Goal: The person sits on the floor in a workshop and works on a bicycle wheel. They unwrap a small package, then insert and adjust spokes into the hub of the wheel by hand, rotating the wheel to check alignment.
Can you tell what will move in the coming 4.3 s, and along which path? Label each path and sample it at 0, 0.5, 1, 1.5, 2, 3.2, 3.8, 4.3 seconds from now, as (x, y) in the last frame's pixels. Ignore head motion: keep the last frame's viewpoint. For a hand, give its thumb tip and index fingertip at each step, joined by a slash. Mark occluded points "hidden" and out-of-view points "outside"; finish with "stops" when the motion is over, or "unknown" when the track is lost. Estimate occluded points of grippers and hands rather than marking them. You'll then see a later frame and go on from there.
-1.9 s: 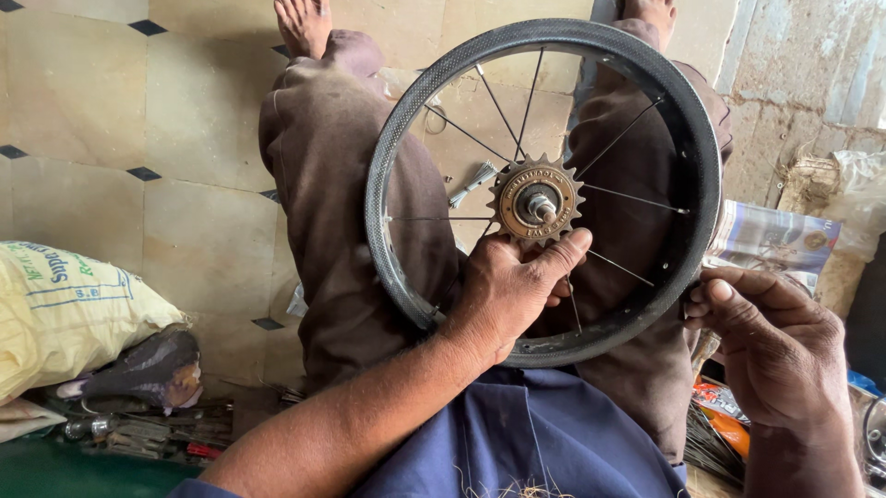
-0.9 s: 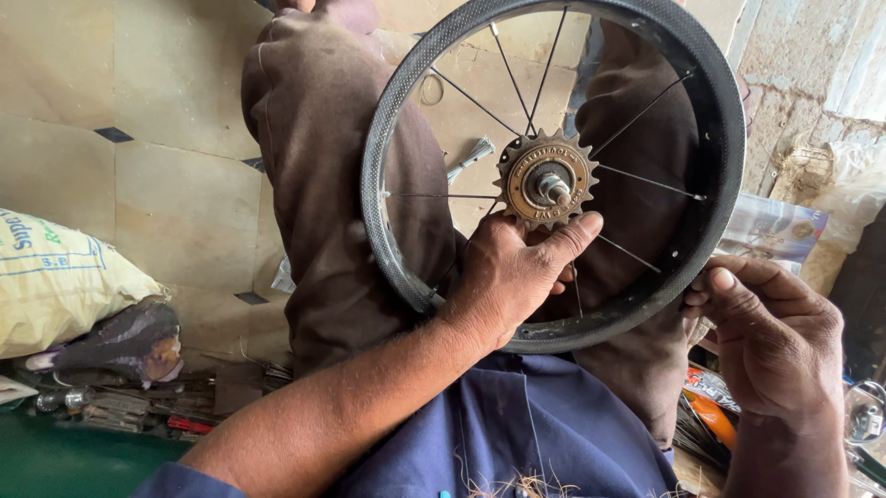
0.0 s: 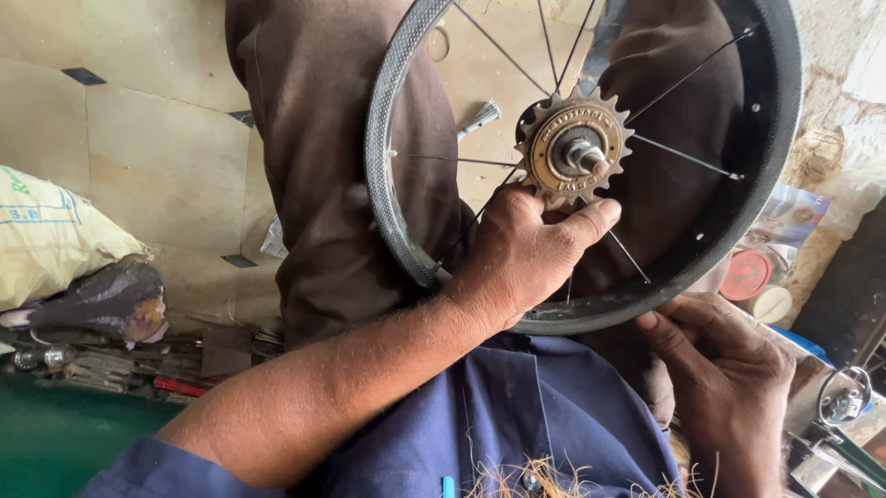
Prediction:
small black bicycle wheel with sprocket: (579, 136) (587, 138) (595, 143) (598, 142) (578, 144) (530, 158) (499, 149) (566, 179)
left hand: (613, 209)/(599, 220) (620, 215)/(610, 206) (623, 224)/(605, 212) (630, 218)/(604, 208) (604, 213)/(598, 211) (377, 69)/(378, 17) (321, 124)/(307, 70) (365, 148)/(422, 122)
right hand: (648, 320)/(657, 304) (651, 312)/(661, 294) (659, 315)/(670, 297) (665, 317)/(675, 302) (711, 282)/(703, 271) (648, 249)/(644, 225) (641, 203)/(636, 182) (712, 221)/(701, 206)

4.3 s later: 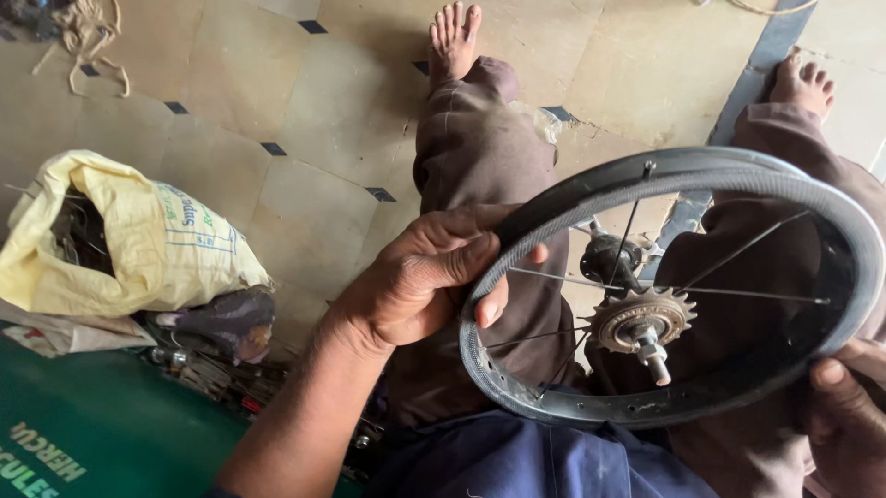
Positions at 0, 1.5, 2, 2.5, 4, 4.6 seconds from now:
small black bicycle wheel with sprocket: (658, 290) (518, 270) (543, 278) (575, 292) (507, 250) (548, 262)
left hand: (483, 237)/(532, 222) (388, 172)/(391, 198) (423, 184)/(431, 206) (458, 159)/(454, 150) (542, 300)/(550, 299) (589, 319)/(598, 310)
right hand: (827, 366)/(813, 345) (670, 336)/(672, 307) (685, 337)/(677, 312) (709, 349)/(674, 333) (665, 311)/(657, 286) (721, 331)/(726, 306)

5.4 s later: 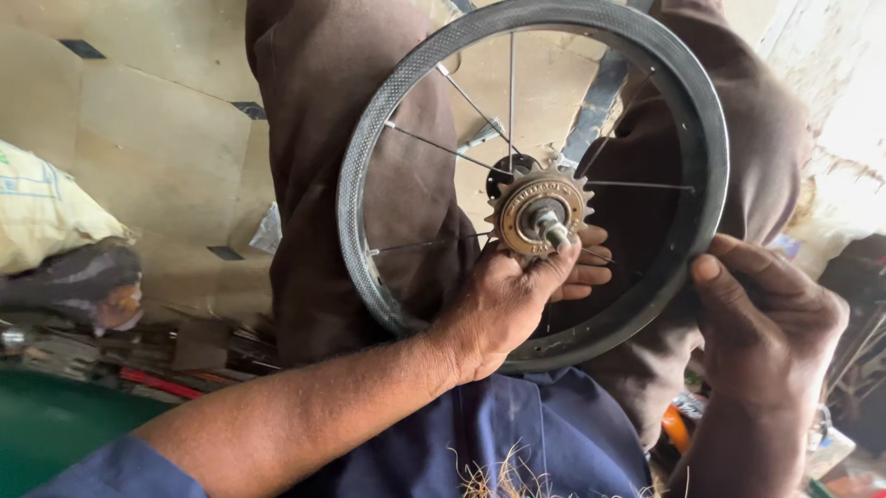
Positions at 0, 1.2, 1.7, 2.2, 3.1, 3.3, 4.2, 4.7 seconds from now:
small black bicycle wheel with sprocket: (534, 191) (543, 183) (539, 180) (527, 180) (521, 178) (514, 179) (517, 193) (506, 190)
left hand: (578, 242)/(600, 237) (578, 230)/(597, 238) (576, 231)/(598, 242) (568, 228)/(588, 236) (562, 226)/(582, 233) (556, 227)/(576, 234) (564, 250)/(582, 258) (552, 246)/(570, 253)
right hand: (704, 264)/(716, 243) (710, 251)/(721, 230) (708, 279)/(718, 264) (660, 318)/(686, 286) (639, 300)/(696, 258) (636, 303)/(687, 258) (632, 325)/(640, 311) (611, 316)/(624, 309)

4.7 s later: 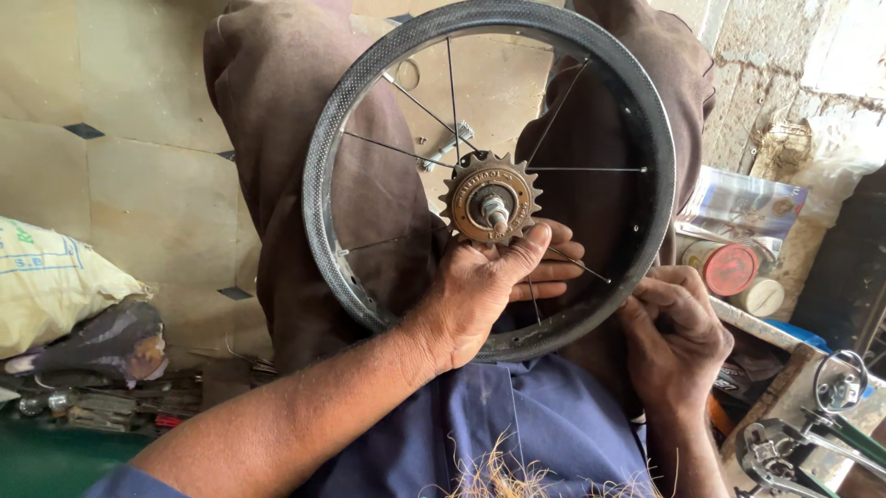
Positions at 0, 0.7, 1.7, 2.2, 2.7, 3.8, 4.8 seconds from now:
small black bicycle wheel with sprocket: (489, 185) (486, 185) (451, 189) (515, 162) (548, 169) (524, 152) (552, 153)
left hand: (540, 231)/(562, 235) (535, 229)/(559, 236) (502, 233)/(525, 236) (576, 181)/(597, 182) (622, 210)/(629, 212) (598, 193)/(611, 191) (614, 247)/(616, 254)
right hand: (617, 291)/(629, 282) (615, 290)/(623, 279) (587, 293)/(599, 274) (684, 236)/(686, 200) (714, 278)/(701, 256) (627, 306)/(632, 288) (610, 324)/(641, 292)

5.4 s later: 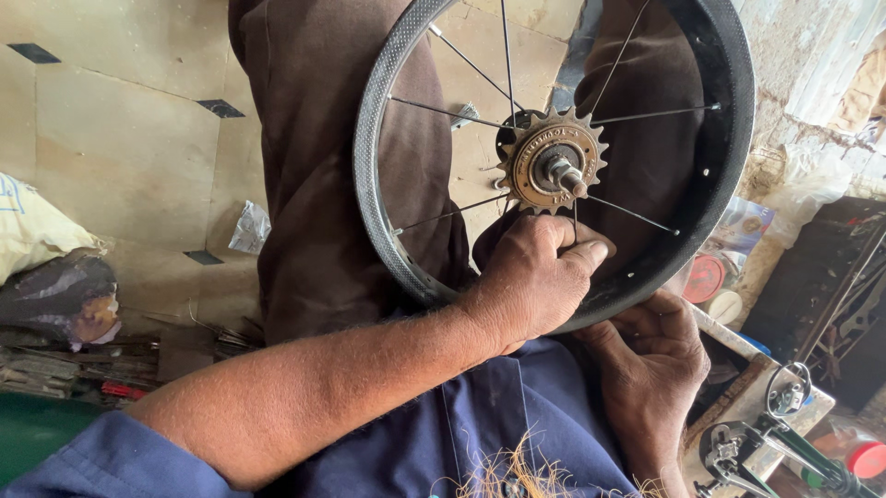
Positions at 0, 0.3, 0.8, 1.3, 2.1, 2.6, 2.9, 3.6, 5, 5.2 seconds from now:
small black bicycle wheel with sprocket: (554, 152) (545, 151) (480, 153) (494, 172) (484, 176) (451, 175) (446, 179) (450, 209) (479, 213) (490, 209)
left hand: (605, 248)/(606, 251) (604, 249)/(607, 252) (607, 218)/(620, 224) (595, 223)/(609, 236) (589, 284)/(582, 274) (506, 246)/(502, 230) (500, 237)/(499, 234) (537, 258)/(526, 255) (553, 254)/(549, 244) (581, 144)/(577, 129)
right hand: (588, 314)/(617, 293) (584, 316)/(586, 309) (626, 274)/(630, 264) (616, 292)/(620, 280) (598, 280)/(603, 272) (578, 280)/(580, 264) (575, 281)/(572, 267) (582, 293)/(584, 280) (571, 281)/(579, 262) (577, 266)/(585, 252)

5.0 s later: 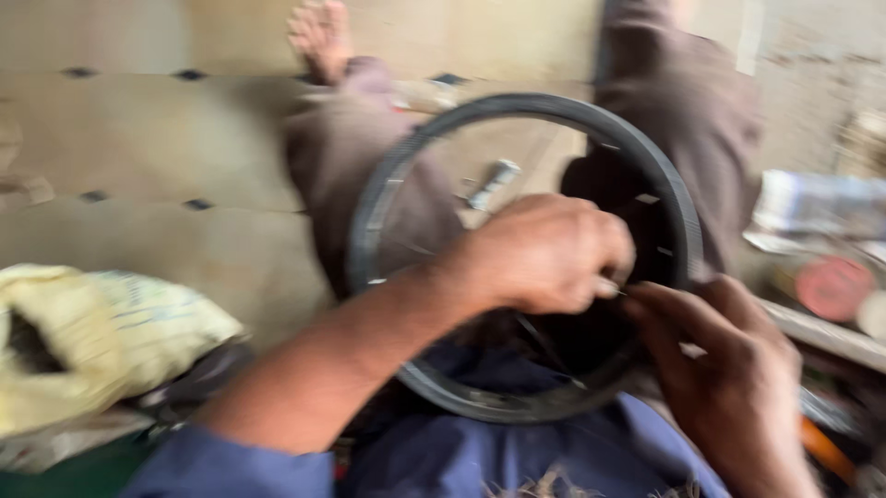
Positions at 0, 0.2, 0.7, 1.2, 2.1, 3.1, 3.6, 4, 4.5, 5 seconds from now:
small black bicycle wheel with sprocket: (526, 259) (537, 253) (523, 256) (518, 258) (488, 256) (493, 253) (504, 251) stops
left hand: (610, 288)/(605, 278) (588, 184)/(584, 170) (435, 161)/(428, 113) (423, 152)/(418, 130) (565, 302)/(559, 289) (581, 296)/(576, 278) (592, 297)/(589, 273) (597, 298)/(593, 275) (597, 297)/(589, 279) (595, 295)/(586, 280)
right hand: (636, 313)/(641, 292) (640, 296)/(646, 280) (631, 302)/(637, 283) (631, 301)/(636, 282) (664, 307)/(663, 280) (655, 318)/(664, 306) (663, 320)/(675, 307) (664, 314)/(676, 297) (659, 314)/(674, 300) (655, 315)/(669, 301)

